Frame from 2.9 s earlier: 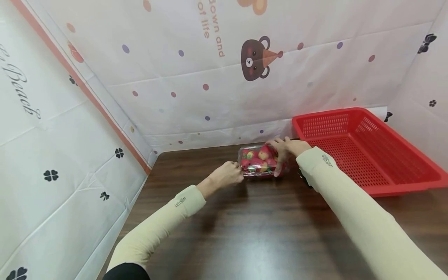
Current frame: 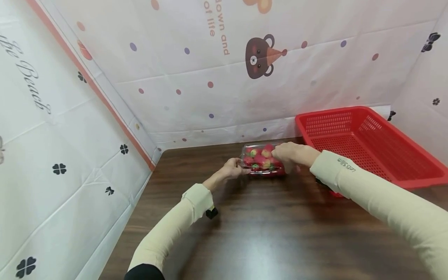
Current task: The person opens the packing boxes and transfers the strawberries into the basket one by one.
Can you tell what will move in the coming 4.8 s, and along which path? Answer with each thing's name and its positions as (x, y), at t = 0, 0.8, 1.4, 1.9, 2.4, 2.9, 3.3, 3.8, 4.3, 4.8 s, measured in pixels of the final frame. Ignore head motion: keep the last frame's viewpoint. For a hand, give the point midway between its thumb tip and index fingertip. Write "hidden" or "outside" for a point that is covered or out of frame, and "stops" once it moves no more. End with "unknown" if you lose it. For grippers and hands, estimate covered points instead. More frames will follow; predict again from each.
pale-shouldered strawberry: (267, 152) (267, 152) (267, 152) (268, 149) (278, 124) (312, 104) (317, 118) hidden hidden hidden
left hand: (248, 167) (249, 164) (244, 152) (245, 152) (244, 153) (245, 149) (247, 149) (248, 149) (246, 151) (247, 157)
right hand: (290, 167) (283, 123) (266, 149) (272, 150) (281, 126) (315, 104) (322, 122) unknown

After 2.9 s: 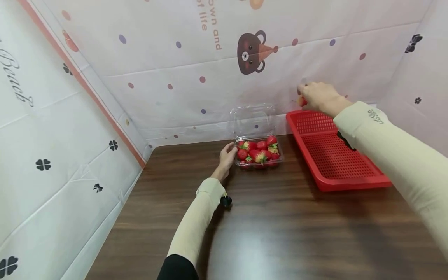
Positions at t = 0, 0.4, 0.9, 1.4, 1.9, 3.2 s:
pale-shouldered strawberry: (302, 101) (307, 115) hidden hidden hidden hidden
round red strawberry: (272, 141) (272, 141) (272, 141) (272, 141) hidden (267, 128)
right hand: (305, 102) (312, 119) unknown

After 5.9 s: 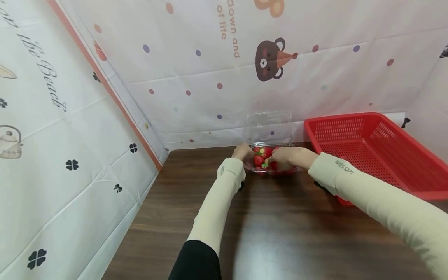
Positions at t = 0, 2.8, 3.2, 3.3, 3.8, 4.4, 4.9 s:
large yellow-topped strawberry: (273, 163) hidden (349, 157) stops

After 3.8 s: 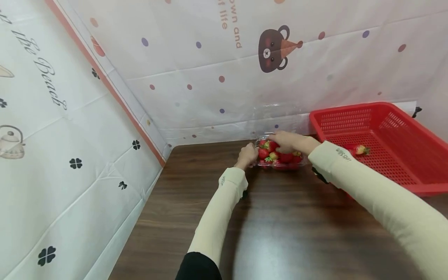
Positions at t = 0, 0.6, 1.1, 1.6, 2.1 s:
leafy red strawberry: (271, 145) (271, 145) (271, 145) (273, 146) (283, 127)
right hand: (275, 145) (273, 151) (274, 148) (275, 147) (283, 129)

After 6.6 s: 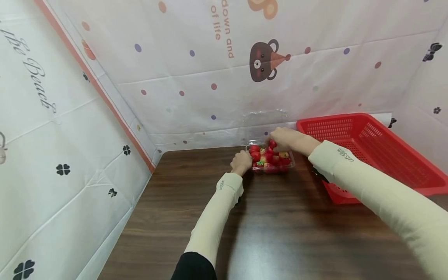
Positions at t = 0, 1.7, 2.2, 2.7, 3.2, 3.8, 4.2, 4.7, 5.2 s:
small red strawberry: (272, 144) hidden hidden (326, 151) stops
small red strawberry: hidden (274, 148) (274, 148) (274, 148) (274, 148) (273, 143) (273, 139) (273, 134) (284, 114)

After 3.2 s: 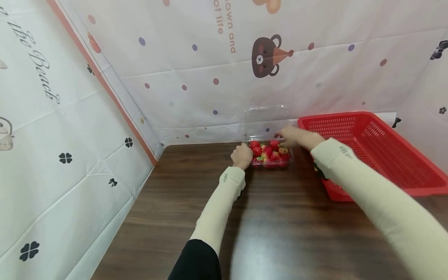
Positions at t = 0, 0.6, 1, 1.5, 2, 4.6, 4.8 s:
small red strawberry: (274, 145) (274, 140) (274, 136) (273, 131) (285, 111) (337, 152) (337, 152)
right hand: (280, 141) (273, 147) (271, 149) (274, 135) (284, 114) (337, 134) (321, 128)

